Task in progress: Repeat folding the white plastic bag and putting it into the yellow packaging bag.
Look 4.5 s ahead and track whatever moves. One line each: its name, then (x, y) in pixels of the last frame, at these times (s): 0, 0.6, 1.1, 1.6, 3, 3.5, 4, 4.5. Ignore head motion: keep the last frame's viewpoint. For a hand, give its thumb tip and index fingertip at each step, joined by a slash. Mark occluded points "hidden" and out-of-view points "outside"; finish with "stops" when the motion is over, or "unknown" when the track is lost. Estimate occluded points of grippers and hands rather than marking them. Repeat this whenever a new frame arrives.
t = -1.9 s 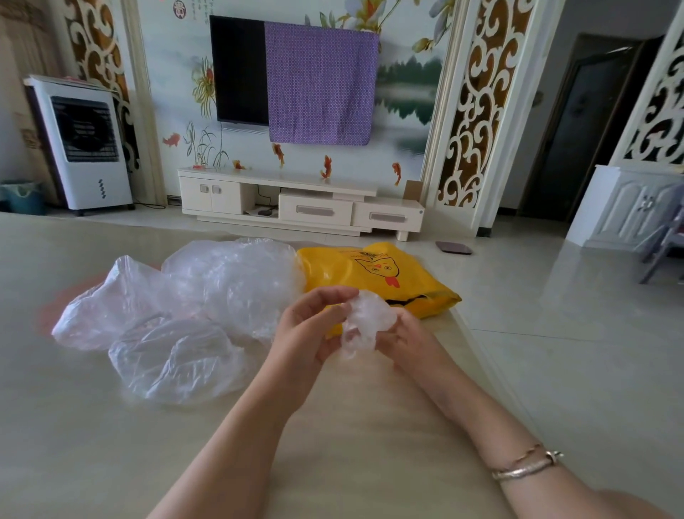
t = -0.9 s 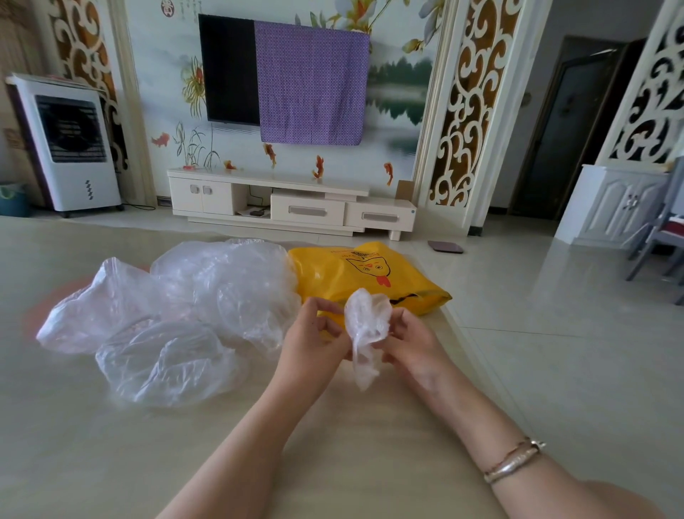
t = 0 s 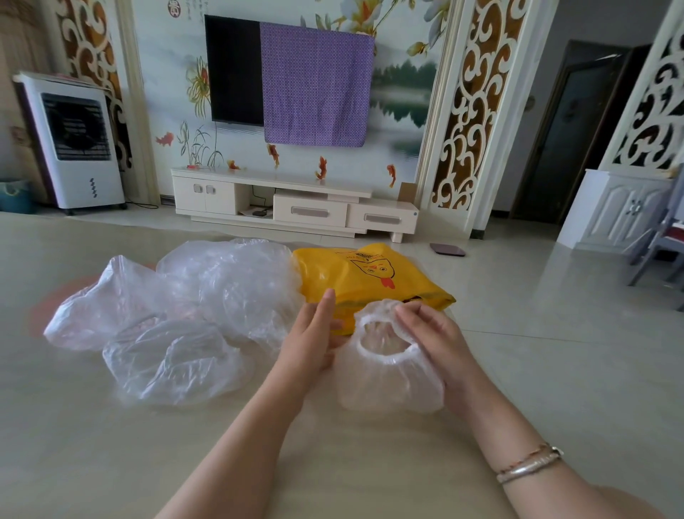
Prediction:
translucent white plastic bag: (387, 362) (358, 348) (356, 353) (359, 337) (365, 363) (365, 360) (370, 346) (365, 360)
left hand: (336, 289)/(344, 306) (350, 317)/(326, 320) (362, 331)/(350, 313) (357, 323)/(340, 303) (360, 359)/(351, 323) (338, 349)/(340, 344) (329, 331)/(332, 337) (317, 333)/(319, 329)
right hand: (395, 309)/(392, 320) (384, 331)/(391, 362) (367, 335)/(359, 355) (383, 321)/(377, 325) (373, 370)/(375, 331) (370, 395)/(366, 376) (404, 333)/(401, 346) (394, 335)/(409, 345)

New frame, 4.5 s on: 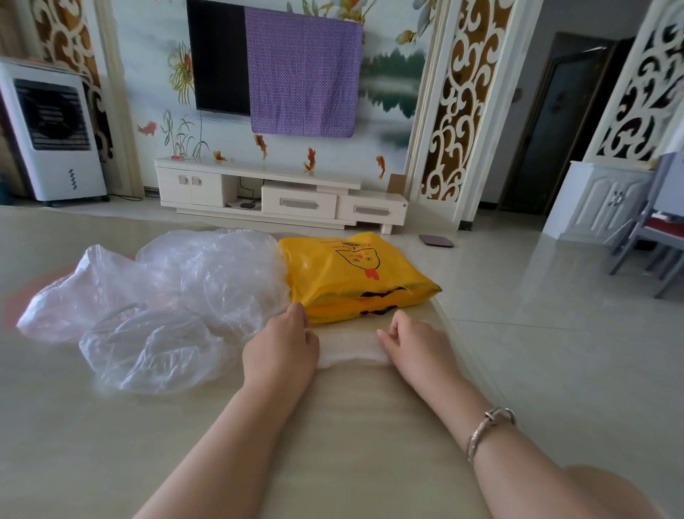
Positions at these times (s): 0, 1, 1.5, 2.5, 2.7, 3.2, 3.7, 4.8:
translucent white plastic bag: (351, 347) (358, 358) (330, 342) (362, 332) (359, 333) (359, 332) (357, 333) (351, 347)
left hand: (302, 321)/(304, 317) (377, 329)/(371, 325) (319, 304)/(305, 290) (358, 322)/(349, 333) (347, 342)/(346, 331) (345, 342)/(340, 320) (377, 355)/(355, 321) (333, 325)/(324, 316)
right hand: (380, 322)/(394, 332) (382, 299)/(396, 317) (340, 358)/(338, 319) (369, 327)/(383, 348) (361, 332)/(387, 341) (358, 357)/(354, 334) (360, 344)/(361, 335) (351, 333)/(360, 333)

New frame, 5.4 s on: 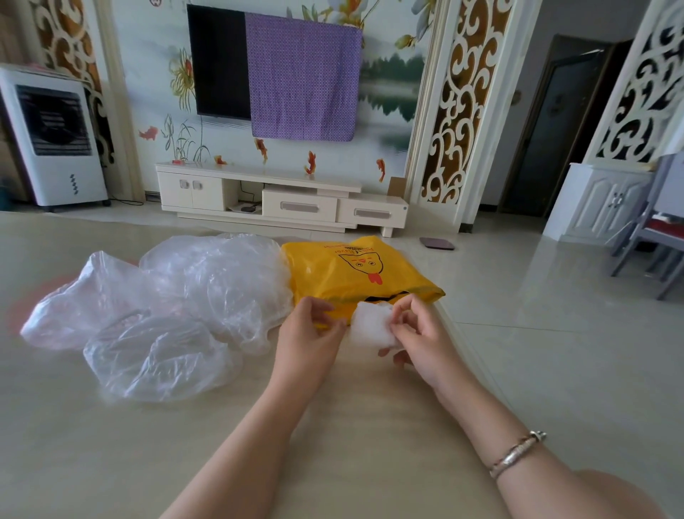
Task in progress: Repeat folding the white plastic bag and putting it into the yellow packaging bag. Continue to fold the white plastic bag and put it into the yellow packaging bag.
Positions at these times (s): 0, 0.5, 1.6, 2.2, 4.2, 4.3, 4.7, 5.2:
translucent white plastic bag: (373, 324) (323, 304) hidden hidden hidden hidden hidden hidden
translucent white plastic bag: hidden hidden hidden hidden (391, 310) (378, 299) (364, 302) (371, 338)
left hand: (341, 315)/(333, 308) (304, 317)/(311, 300) (272, 308)/(270, 273) (256, 265)/(248, 257) (376, 316)/(372, 310) (362, 307)/(360, 309) (314, 288)/(321, 304) (307, 267)/(345, 298)
right hand: (391, 320)/(392, 321) (322, 312)/(316, 306) (356, 321)/(337, 320) (350, 307)/(333, 307) unknown

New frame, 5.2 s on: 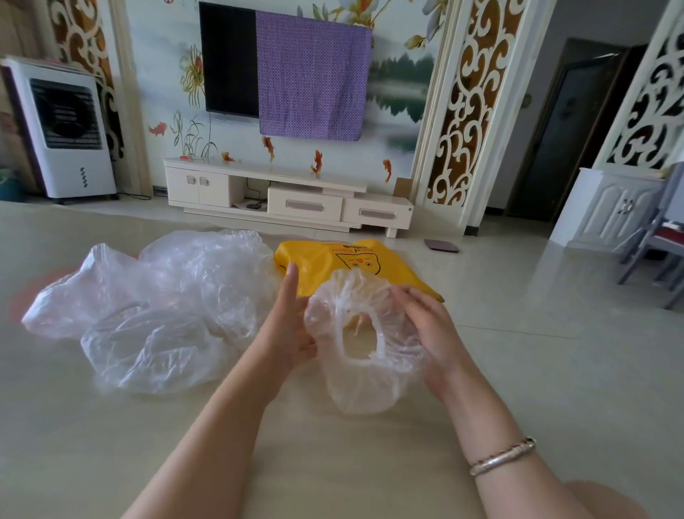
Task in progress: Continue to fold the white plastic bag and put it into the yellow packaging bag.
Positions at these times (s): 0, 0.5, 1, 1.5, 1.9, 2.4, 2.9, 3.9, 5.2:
translucent white plastic bag: (363, 339) (340, 317) (360, 345) (358, 350) (349, 349) (357, 358) (356, 351) (347, 355) (333, 337)
left hand: (302, 267)/(340, 299) (322, 288)/(326, 286) (312, 288)/(306, 312) (297, 320)/(300, 307) (342, 355)/(341, 323) (333, 351)/(337, 331) (349, 363)/(338, 351) (287, 332)/(291, 328) (331, 315)/(320, 295)
right hand: (388, 288)/(377, 295) (376, 298)/(361, 301) (402, 299)/(395, 314) (408, 331)/(410, 308) (362, 356)/(357, 326) (355, 402)/(355, 349) (381, 330)/(382, 339) (379, 331)/(394, 327) (364, 350)/(357, 314)

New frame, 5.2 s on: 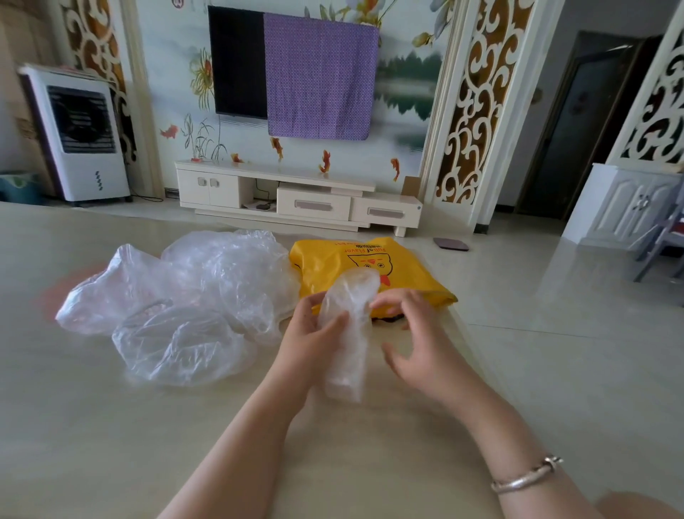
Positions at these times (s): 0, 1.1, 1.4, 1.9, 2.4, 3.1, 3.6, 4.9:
translucent white plastic bag: (347, 332) (363, 337) (365, 338) (361, 337) (363, 340) (368, 339) (369, 340) (337, 308)
yellow packaging bag with chick print: (374, 273) (374, 273) (374, 273) (374, 273) (374, 273) (374, 273) (374, 273) (357, 268)
left hand: (345, 310)/(334, 291) (360, 325)/(335, 360) (354, 344)/(343, 363) (349, 338)/(341, 356) (355, 347)/(358, 340) (347, 315)/(343, 324) (343, 316)/(341, 319) (308, 302)/(311, 292)
right hand: (379, 343)/(371, 309) (365, 335)/(383, 353) (372, 335)/(386, 332) (355, 364)/(350, 345) (360, 351)/(358, 341) (379, 321)/(399, 350) (377, 321)/(394, 321) (348, 320)/(334, 309)

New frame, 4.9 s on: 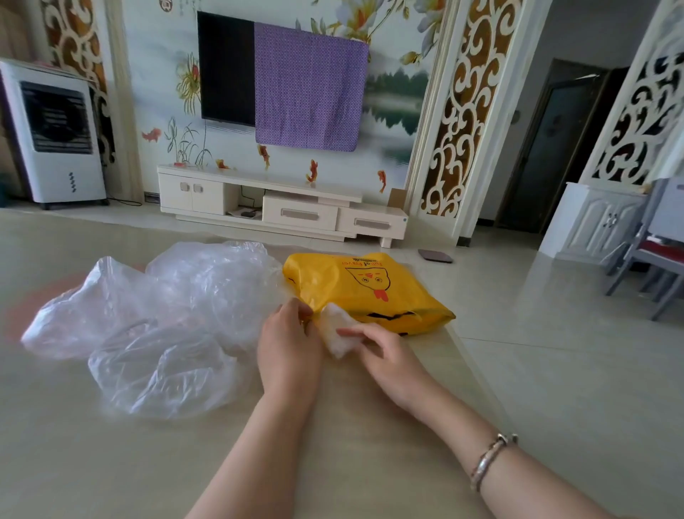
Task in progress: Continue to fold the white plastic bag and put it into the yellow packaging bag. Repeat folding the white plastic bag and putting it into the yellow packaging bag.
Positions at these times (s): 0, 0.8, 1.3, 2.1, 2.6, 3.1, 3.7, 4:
translucent white plastic bag: hidden hidden hidden (374, 335) (408, 349) (374, 355) (359, 322) (382, 327)
yellow packaging bag with chick print: (364, 291) (359, 295) (395, 293) stops
left hand: (308, 324)/(310, 312) (308, 314)/(309, 316) (290, 309)/(287, 297) (373, 340)/(370, 317) (364, 301)/(376, 322) (346, 303)/(348, 307) (325, 280)/(342, 275) (344, 290)/(365, 288)
right hand: (350, 343)/(335, 331) (344, 348)/(329, 323) (375, 348)/(354, 337) (376, 331)/(366, 331) (415, 308)/(415, 314) (413, 318)/(414, 347) (390, 332)/(374, 344) (418, 324)/(414, 323)

